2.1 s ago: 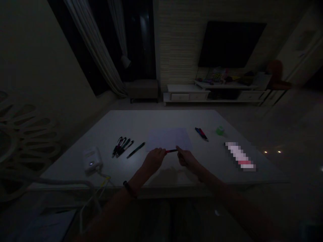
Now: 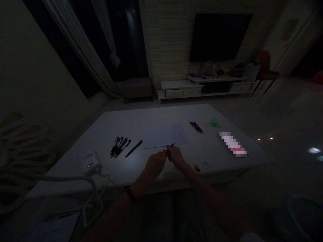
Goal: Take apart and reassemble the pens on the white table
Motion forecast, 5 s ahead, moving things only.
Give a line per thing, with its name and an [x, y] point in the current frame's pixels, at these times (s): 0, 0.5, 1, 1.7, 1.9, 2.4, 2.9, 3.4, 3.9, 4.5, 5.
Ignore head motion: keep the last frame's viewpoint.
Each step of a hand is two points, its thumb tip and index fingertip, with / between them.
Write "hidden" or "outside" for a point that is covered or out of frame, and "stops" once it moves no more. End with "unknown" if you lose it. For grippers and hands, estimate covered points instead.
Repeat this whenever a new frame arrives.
black pen grip section: [172, 145] [172, 143] [168, 153] [167, 154] [167, 154] [167, 154] [167, 155] [169, 152] [169, 152] [176, 148] [170, 150]
right hand: [167, 145]/[169, 153] [167, 145]/[168, 152] [166, 152]/[168, 155] [166, 154]/[167, 154] [167, 153]/[167, 153] [167, 153]/[167, 154] [166, 153]/[167, 157] [167, 153]/[168, 153] [167, 154]/[168, 154] [180, 148]/[180, 147] [170, 154]/[169, 154]

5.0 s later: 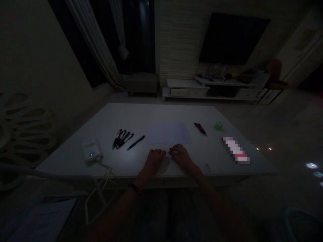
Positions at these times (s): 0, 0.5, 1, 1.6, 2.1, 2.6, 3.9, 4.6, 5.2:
thin pen refill: [168, 153] [169, 151] [170, 153] [173, 151] [174, 150] [174, 150] [172, 150] [171, 153] [163, 144]
left hand: [163, 156]/[165, 156] [162, 155]/[164, 154] [164, 156]/[165, 156] [166, 157]/[168, 154] [148, 159]/[150, 151] unknown
right hand: [172, 153]/[171, 152] [175, 150]/[174, 149] [175, 151]/[174, 150] [180, 153]/[180, 152] [209, 167]/[208, 160] [220, 173]/[220, 168] [178, 150]/[177, 151] [173, 152]/[172, 152] [175, 148]/[174, 149]

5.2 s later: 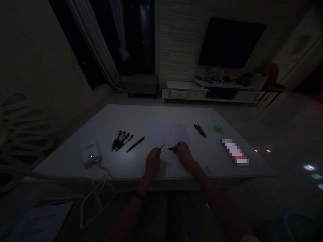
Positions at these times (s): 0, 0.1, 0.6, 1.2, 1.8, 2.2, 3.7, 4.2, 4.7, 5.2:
red pen barrel: [158, 153] [159, 153] [163, 153] [163, 153] [163, 153] hidden [166, 155] stops
black pen grip section: [172, 149] [173, 148] [172, 149] [171, 151] [178, 146] [175, 148] [171, 153] stops
thin pen refill: [163, 146] [164, 148] [166, 150] [167, 153] [168, 149] [168, 150] hidden hidden hidden hidden
left hand: [159, 152]/[161, 153] [160, 152]/[163, 153] [163, 154]/[164, 155] [164, 156]/[166, 156] [162, 154]/[164, 154] [163, 155]/[164, 155] [167, 157]/[168, 155] stops
right hand: [174, 150]/[173, 151] [176, 148]/[174, 149] [174, 148]/[173, 148] [170, 153]/[168, 150] [180, 147]/[179, 146] [178, 149]/[177, 148] [173, 152]/[175, 158] stops

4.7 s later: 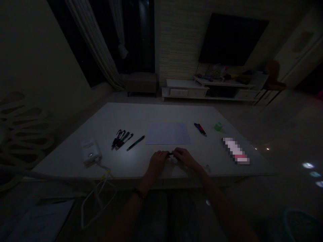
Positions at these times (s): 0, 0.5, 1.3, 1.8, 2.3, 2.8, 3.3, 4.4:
red pen barrel: [168, 155] [168, 154] [171, 148] [203, 131] [207, 129] [199, 131] hidden [191, 133]
black pen grip section: [171, 154] [171, 154] [167, 148] [187, 141] [190, 139] [189, 139] hidden [182, 138]
left hand: [168, 157]/[169, 155] [168, 157]/[169, 154] [165, 154]/[164, 146] [163, 155]/[167, 148] [163, 156]/[168, 151] [168, 155]/[167, 146] stops
right hand: [173, 152]/[175, 157] [173, 151]/[176, 158] [172, 150]/[169, 147] [206, 126]/[201, 137] [211, 126]/[206, 136] [196, 124]/[191, 131] unknown

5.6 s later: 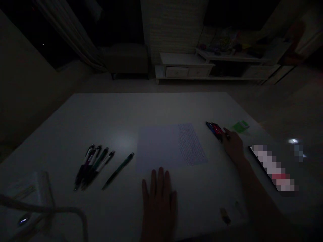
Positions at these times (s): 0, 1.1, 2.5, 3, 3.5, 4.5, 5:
red pen barrel: [225, 134] [219, 131] stops
green pen barrel: [122, 167] [122, 167] [122, 167] [122, 166] [163, 180] [172, 180] [173, 181]
dark grip section of green pen: [108, 183] [108, 183] [108, 183] [109, 178] [180, 200] [180, 179] [184, 180]
left hand: [171, 193]/[169, 174] [168, 197]/[168, 177] [156, 193]/[155, 180] [112, 179]/[108, 178] [178, 203]/[175, 195] [171, 190]/[171, 186] [171, 192]/[173, 185]
right hand: [223, 135]/[224, 129] [231, 142]/[230, 139] [234, 170]/[230, 162] [235, 178]/[231, 169] [193, 206]/[189, 222] unknown

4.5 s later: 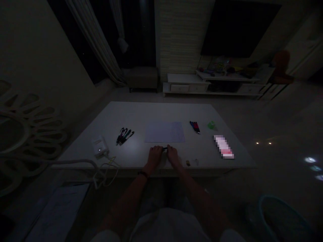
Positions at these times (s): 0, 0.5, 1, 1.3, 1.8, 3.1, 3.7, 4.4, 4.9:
dark grip section of green pen: [168, 148] [169, 147] [174, 143] [171, 148] [171, 149] [172, 148] [173, 147] [179, 144] [175, 147]
left hand: [162, 151]/[163, 151] [162, 151]/[164, 150] [167, 147]/[168, 151] [166, 150]/[167, 149] [164, 152]/[166, 150] stops

